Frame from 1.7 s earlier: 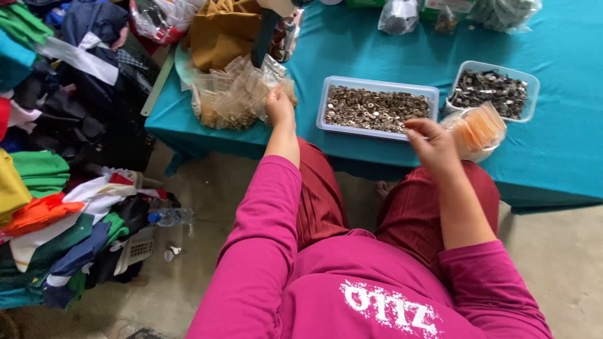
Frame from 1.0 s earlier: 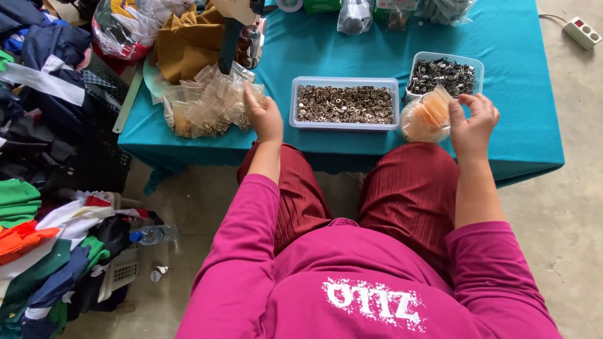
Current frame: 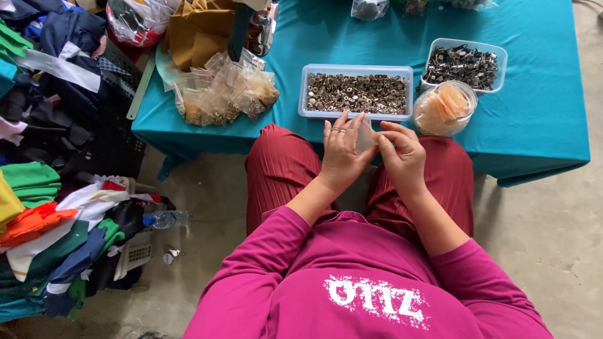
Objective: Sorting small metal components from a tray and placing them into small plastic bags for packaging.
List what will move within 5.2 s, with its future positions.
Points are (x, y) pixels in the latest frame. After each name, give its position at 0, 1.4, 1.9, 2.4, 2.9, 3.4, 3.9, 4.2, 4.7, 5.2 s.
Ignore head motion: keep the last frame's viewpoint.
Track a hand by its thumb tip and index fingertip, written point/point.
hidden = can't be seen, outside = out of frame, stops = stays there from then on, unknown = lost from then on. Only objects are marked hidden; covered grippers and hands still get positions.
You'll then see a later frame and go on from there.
small clear zip bag: (366, 137) (358, 163) (363, 159) (359, 171) (355, 168) (353, 141) hidden hidden hidden hidden
left hand: (378, 148)/(363, 113) (367, 168)/(373, 142) (366, 165)/(374, 140) (365, 172)/(369, 161) (360, 170)/(366, 160) (355, 156)/(371, 123) (380, 74)/outside (363, 55)/outside unknown
right hand: (381, 138)/(378, 135) (367, 151)/(366, 143) (367, 161)/(365, 152) (362, 171)/(362, 163) (362, 165)/(358, 162) (394, 124)/(381, 120) (304, 168)/(297, 168) (301, 172)/(295, 171) (286, 179)/(281, 175) (328, 122)/(327, 120)

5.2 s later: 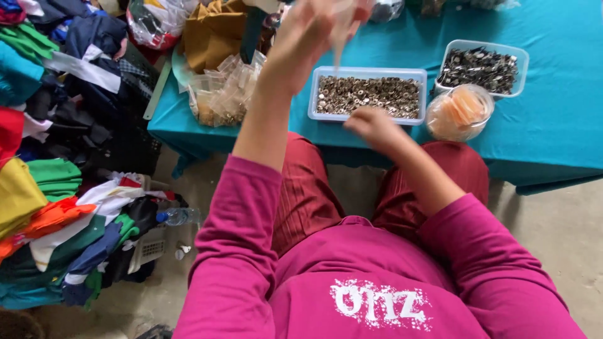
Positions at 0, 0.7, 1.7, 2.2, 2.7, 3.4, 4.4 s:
right hand: (341, 126)/(341, 124) (368, 85)/(364, 82) (377, 92)/(362, 97) (379, 92)/(363, 102) (399, 79)/(367, 88) (374, 112)/(376, 105) (387, 89)/(388, 81)

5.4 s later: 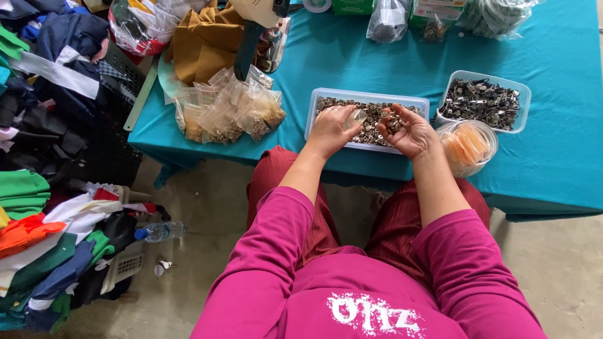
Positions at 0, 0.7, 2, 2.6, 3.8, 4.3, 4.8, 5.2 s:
handful of small metal parts: (392, 121) hidden (390, 120) (386, 124) (377, 121) stops
right hand: (400, 109)/(394, 107) (369, 142)/(368, 123) (392, 111)/(390, 106) (383, 116)/(383, 107) (376, 124)/(374, 110) stops

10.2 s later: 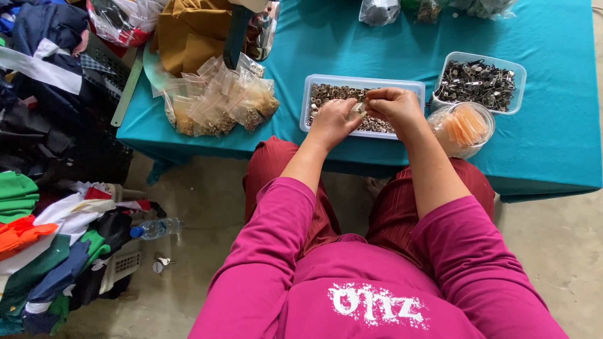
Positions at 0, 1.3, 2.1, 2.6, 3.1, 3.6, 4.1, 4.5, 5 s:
small clear zip bag: (357, 110) (357, 110) (357, 111) (357, 111) (357, 108) (365, 102) (367, 105) (369, 105) (365, 100)
left hand: (362, 119)/(357, 102) (360, 117)/(357, 102) (361, 119)/(357, 102) (360, 118)/(357, 101) (362, 116)/(357, 98) (372, 114)/(359, 85) (364, 117)/(375, 102) (369, 124)/(372, 114) (371, 105)/(374, 94)
right hand: (372, 105)/(367, 93) (375, 110)/(367, 90) (373, 105)/(365, 93) (369, 104)/(362, 93) (383, 105)/(365, 96) (372, 98)/(368, 96) (375, 86)/(377, 71) (371, 87)/(371, 90) (365, 92)/(368, 98)

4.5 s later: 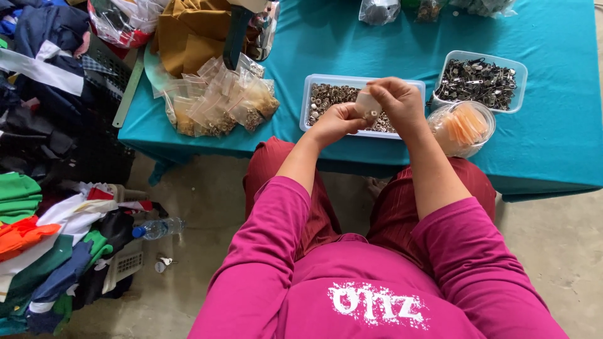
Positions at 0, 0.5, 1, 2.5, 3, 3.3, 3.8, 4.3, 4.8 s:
small clear zip bag: (368, 105) (364, 100) (360, 109) (254, 95) (253, 102) stops
small clear zip bag: hidden hidden hidden hidden (474, 124) (499, 108) (385, 104) (373, 112) (371, 106)
left hand: (369, 123)/(371, 114) (371, 105)/(373, 94) (355, 97)/(359, 96) (257, 94)/(236, 79) (302, 94)/(283, 66) (329, 98)/(322, 67) (380, 113)/(387, 95) (368, 102)/(368, 104) (371, 106)/(362, 109)
right hand: (370, 87)/(370, 90) (364, 91)/(367, 98) (364, 96)/(363, 102) (503, 95)/(498, 101) (483, 123)/(482, 117) (528, 110)/(523, 109) (391, 94)/(391, 95) (407, 91)/(405, 81) (385, 107)/(381, 95)

